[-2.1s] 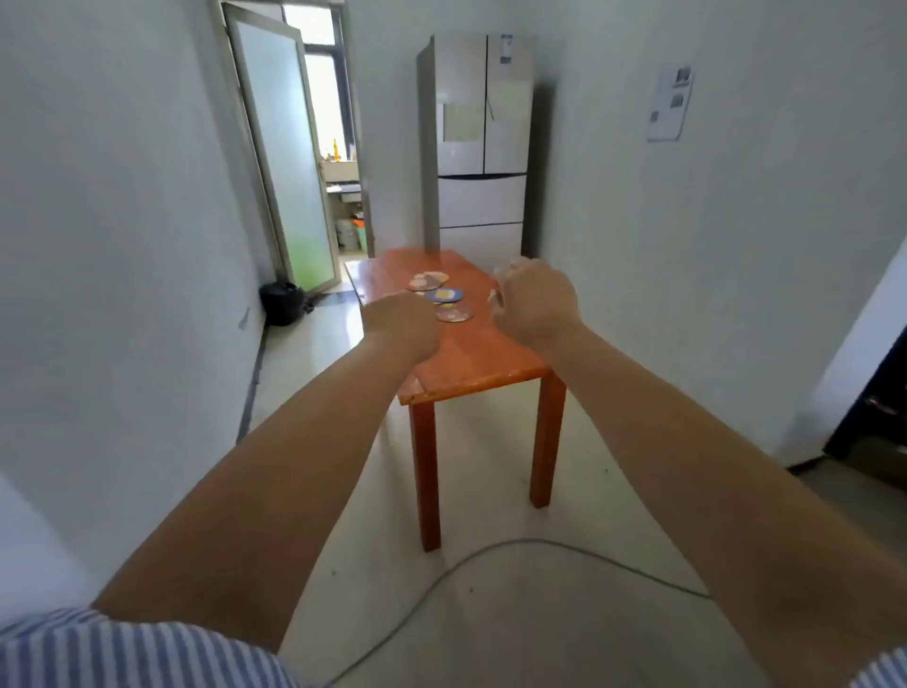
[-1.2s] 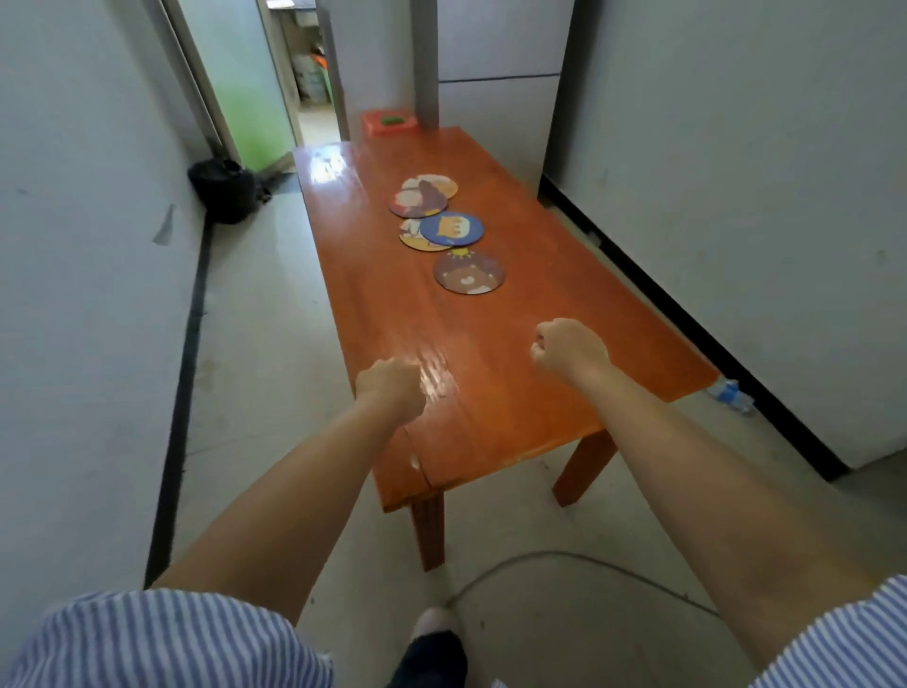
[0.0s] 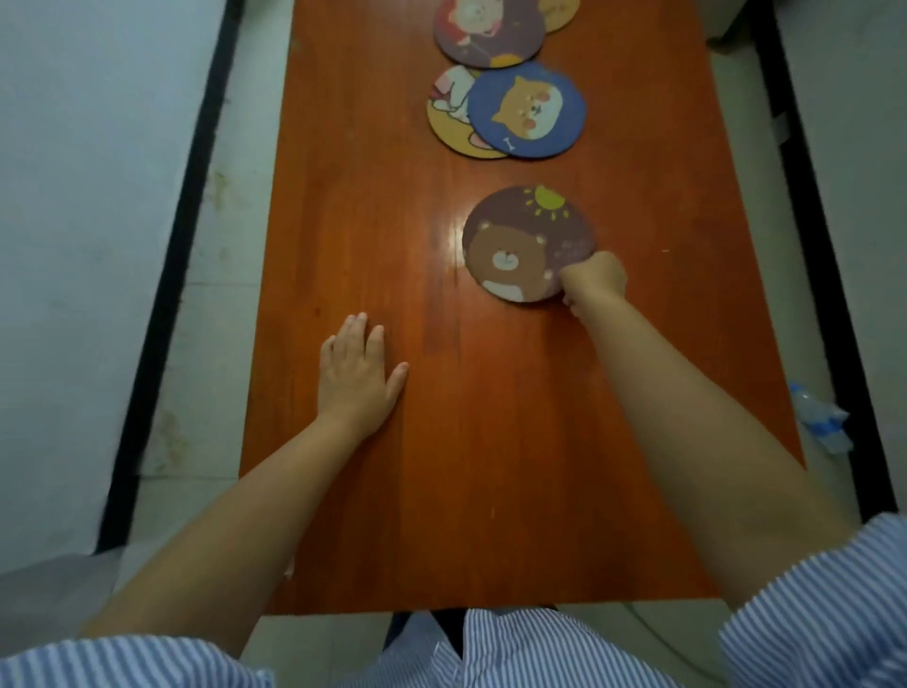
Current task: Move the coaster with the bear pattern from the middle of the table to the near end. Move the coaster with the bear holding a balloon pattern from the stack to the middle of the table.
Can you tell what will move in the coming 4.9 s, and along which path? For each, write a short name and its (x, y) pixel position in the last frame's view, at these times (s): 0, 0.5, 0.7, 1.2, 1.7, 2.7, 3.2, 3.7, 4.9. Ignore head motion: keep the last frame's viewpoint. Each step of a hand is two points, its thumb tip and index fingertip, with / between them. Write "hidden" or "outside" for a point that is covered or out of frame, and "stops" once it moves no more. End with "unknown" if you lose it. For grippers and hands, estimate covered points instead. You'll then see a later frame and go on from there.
brown bear and sun coaster: (529, 244) (541, 433) (525, 465) (522, 479) (522, 480) (529, 476) stops
bear with balloon coaster: (489, 26) (489, 26) (489, 26) (489, 26) (489, 26) (489, 26) (489, 26) (489, 26) (369, 69)
left hand: (403, 359)/(374, 322) (473, 412)/(467, 403) (455, 453)/(456, 469) (456, 476)/(443, 463) (456, 483)/(447, 459) (132, 284)/(150, 272) (268, 101)/(283, 95) (365, 24)/(383, 29) (419, 57)/(436, 57)
right hand: (561, 276)/(555, 278) (587, 475)/(614, 477) (579, 493)/(598, 531) (581, 510)/(589, 541) (582, 506)/(599, 515) (303, 294)/(330, 282) (400, 129)/(420, 144) (460, 71)/(464, 93) (419, 139)/(417, 106)

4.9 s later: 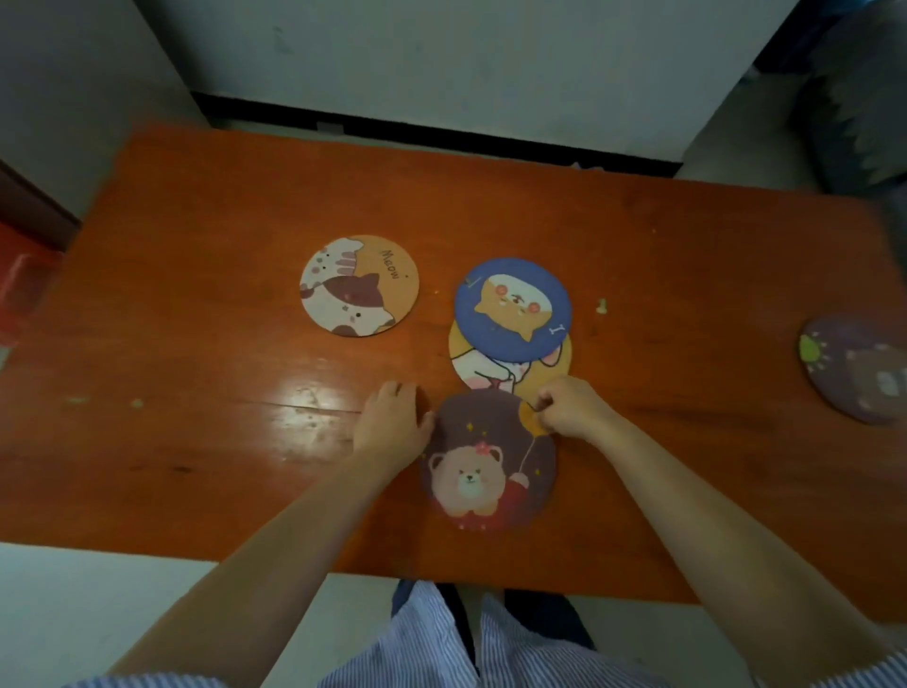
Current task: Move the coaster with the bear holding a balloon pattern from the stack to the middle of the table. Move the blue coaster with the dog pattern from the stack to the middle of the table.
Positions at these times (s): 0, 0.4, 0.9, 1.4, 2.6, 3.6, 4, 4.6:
bear with balloon coaster: (489, 461) (586, 486) (627, 479) (619, 471) (627, 462) stops
blue dog coaster: (513, 309) (513, 309) (513, 309) (513, 309) (518, 312) (430, 449) (390, 441) (331, 450)
left hand: (428, 407)/(411, 390) (527, 478)/(505, 466) (568, 476)/(546, 470) (548, 454)/(538, 447) (443, 407)/(429, 405) (373, 393)/(372, 375) (323, 433)/(317, 441) (270, 465)/(252, 469)
right hand: (550, 417)/(558, 408) (635, 443)/(629, 441) (667, 428)/(659, 429) (670, 432)/(660, 424) (553, 347)/(567, 364) (432, 373)/(414, 373) (388, 367)/(388, 351) (380, 429)/(387, 404)

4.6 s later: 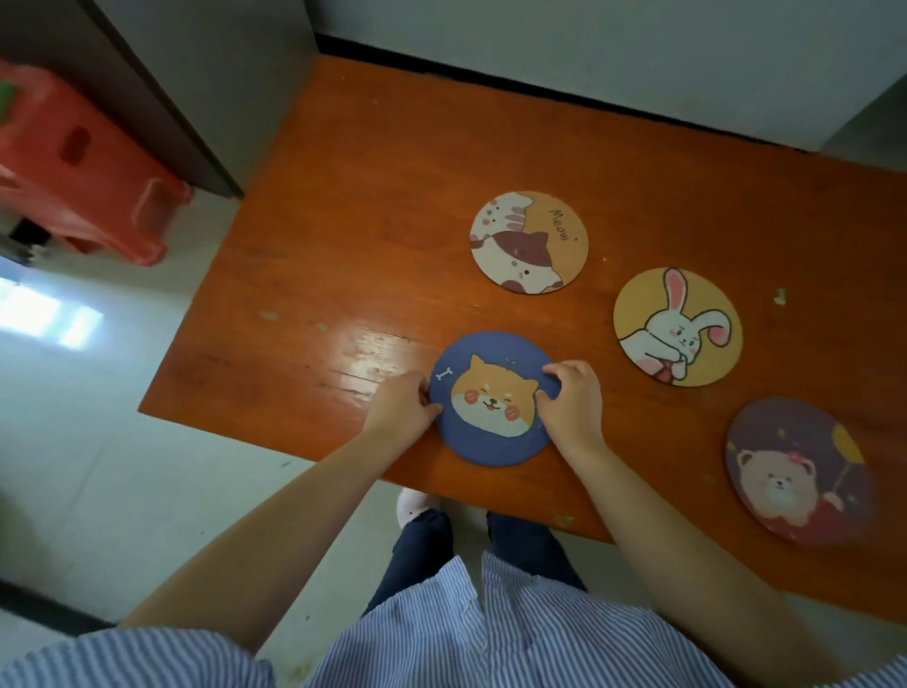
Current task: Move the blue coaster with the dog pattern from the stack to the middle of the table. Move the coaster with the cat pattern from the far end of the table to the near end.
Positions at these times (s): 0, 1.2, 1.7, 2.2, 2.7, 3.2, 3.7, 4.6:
orange Meow cat coaster: (529, 243) (530, 243) (500, 247) (241, 185) (217, 170) (323, 186) (331, 243) (338, 243)
left hand: (437, 403)/(428, 404) (418, 323)/(408, 315) (355, 265)/(351, 263) (186, 191)/(194, 163) (175, 130)/(178, 133) (313, 139)/(311, 135) (351, 205)/(345, 198) (353, 181)/(361, 183)
right hand: (542, 386)/(547, 363) (554, 272)/(570, 269) (553, 245)/(556, 253) (251, 155)/(260, 149) (253, 146)/(267, 147) (350, 229)/(374, 232) (338, 292)/(361, 306) (338, 280)/(358, 305)

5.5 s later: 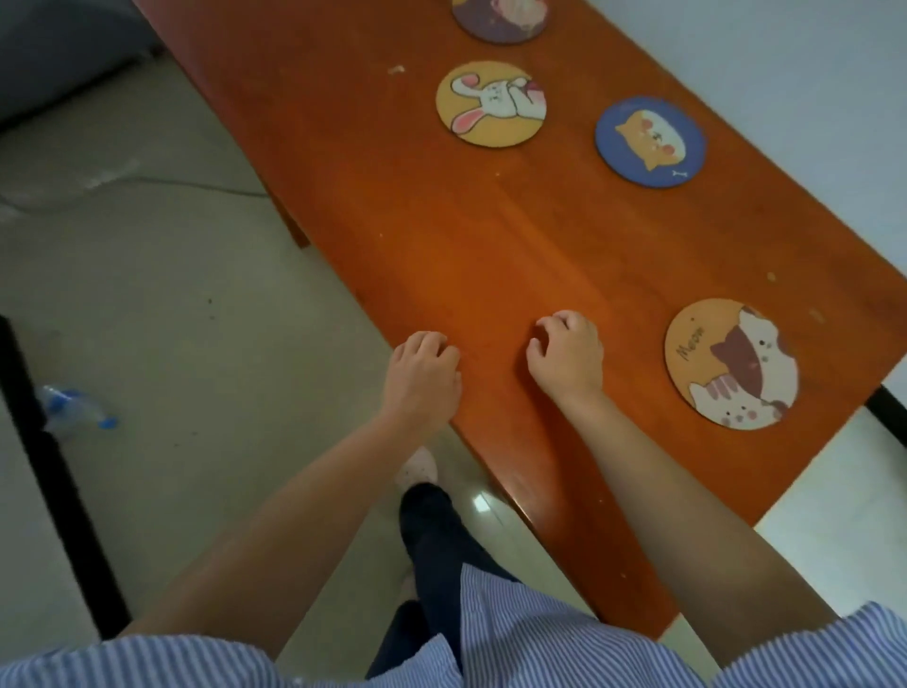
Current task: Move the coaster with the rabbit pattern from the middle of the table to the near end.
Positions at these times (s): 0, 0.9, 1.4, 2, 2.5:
yellow rabbit coaster: (490, 104) (487, 114) (417, 130) (396, 180) (382, 192)
left hand: (455, 364)/(453, 350) (405, 106)/(412, 107) (388, 123)/(391, 118) (366, 144)/(390, 146) (358, 135)/(377, 143)
right hand: (536, 340)/(540, 325) (525, 121)/(552, 127) (384, 174)/(373, 169) (438, 191)/(453, 212) (429, 226)/(437, 238)

